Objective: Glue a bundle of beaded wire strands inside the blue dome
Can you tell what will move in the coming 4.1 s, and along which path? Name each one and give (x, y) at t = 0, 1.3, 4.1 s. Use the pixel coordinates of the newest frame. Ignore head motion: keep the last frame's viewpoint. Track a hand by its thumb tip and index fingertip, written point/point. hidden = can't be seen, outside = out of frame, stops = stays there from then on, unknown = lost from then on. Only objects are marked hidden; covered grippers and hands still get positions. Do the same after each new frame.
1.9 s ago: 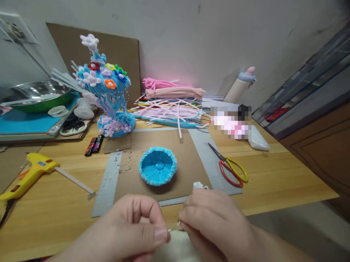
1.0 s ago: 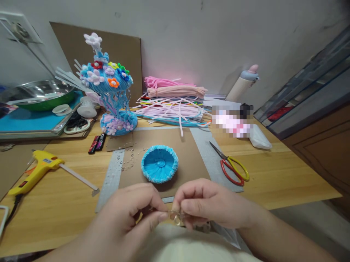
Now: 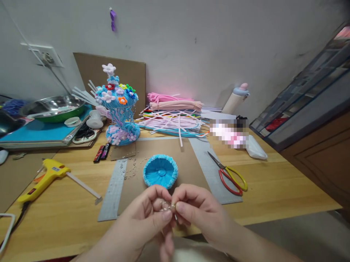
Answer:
bundle of wire string lights with white battery boxes: (172, 210) (178, 216) (170, 223)
left hand: (176, 208)/(171, 206) (170, 211)/(169, 218) unknown
right hand: (176, 204)/(177, 212) (169, 205)/(179, 211) (179, 216)/(167, 200)

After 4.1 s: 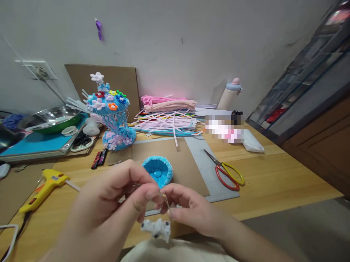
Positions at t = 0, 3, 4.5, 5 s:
bundle of wire string lights with white battery boxes: (159, 222) (285, 209) hidden hidden
right hand: (167, 215)/(157, 200) (297, 168)/(292, 170) unknown

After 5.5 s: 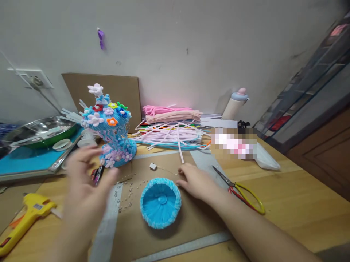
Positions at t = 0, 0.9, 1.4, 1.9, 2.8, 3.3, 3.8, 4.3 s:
single thin wire light strand with white battery box: (167, 171) (190, 162) (230, 226) (336, 205) (160, 189) (164, 183) (163, 194) (165, 200)
left hand: (130, 172)/(122, 156) (199, 182)/(207, 191) unknown
right hand: (181, 177)/(181, 175) (207, 165)/(203, 169) (309, 178)/(302, 190) unknown

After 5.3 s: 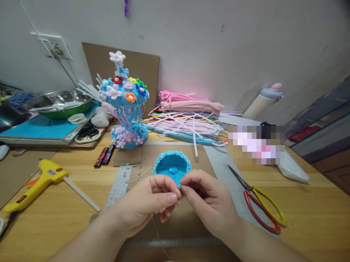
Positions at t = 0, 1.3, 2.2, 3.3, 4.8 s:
left hand: (181, 197)/(178, 197) (178, 188)/(176, 187) (179, 184)/(174, 191) (181, 185)/(177, 189) (179, 185)/(172, 192)
right hand: (183, 187)/(180, 189) (178, 194)/(179, 195) (177, 193)/(180, 199) (182, 191)/(179, 196) (184, 189)/(178, 191)

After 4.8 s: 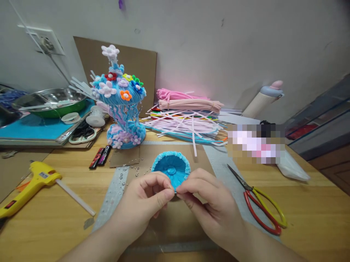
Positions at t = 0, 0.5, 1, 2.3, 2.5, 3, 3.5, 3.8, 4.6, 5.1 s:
single thin wire light strand with white battery box: (176, 194) (177, 204) (175, 201) (175, 197) (176, 197) (174, 200) (178, 204) (178, 201) (176, 194) (175, 195)
left hand: (177, 189)/(170, 196) (179, 213)/(172, 216) (179, 211)/(171, 213) (178, 200)/(172, 199) (177, 198)/(174, 194) (173, 191)/(173, 198) (180, 207)/(174, 205) (174, 192)/(176, 202) (177, 191)/(171, 192) (177, 187)/(173, 188)
right hand: (183, 193)/(176, 196) (179, 204)/(181, 205) (176, 198)/(178, 201) (180, 195)/(179, 201) (181, 192)/(180, 198) (177, 196)/(179, 202) (180, 200)/(184, 206) (182, 198)/(182, 206) (182, 201)/(174, 202) (175, 192)/(178, 195)

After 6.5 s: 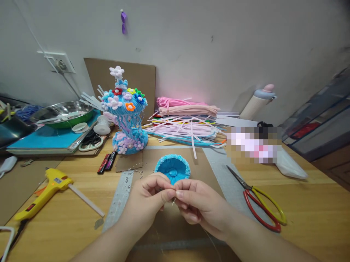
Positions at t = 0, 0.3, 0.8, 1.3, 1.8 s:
left hand: (178, 190)/(173, 194) (178, 190)/(171, 196) (175, 187)/(170, 192) (178, 187)/(174, 184) (177, 185)/(172, 185)

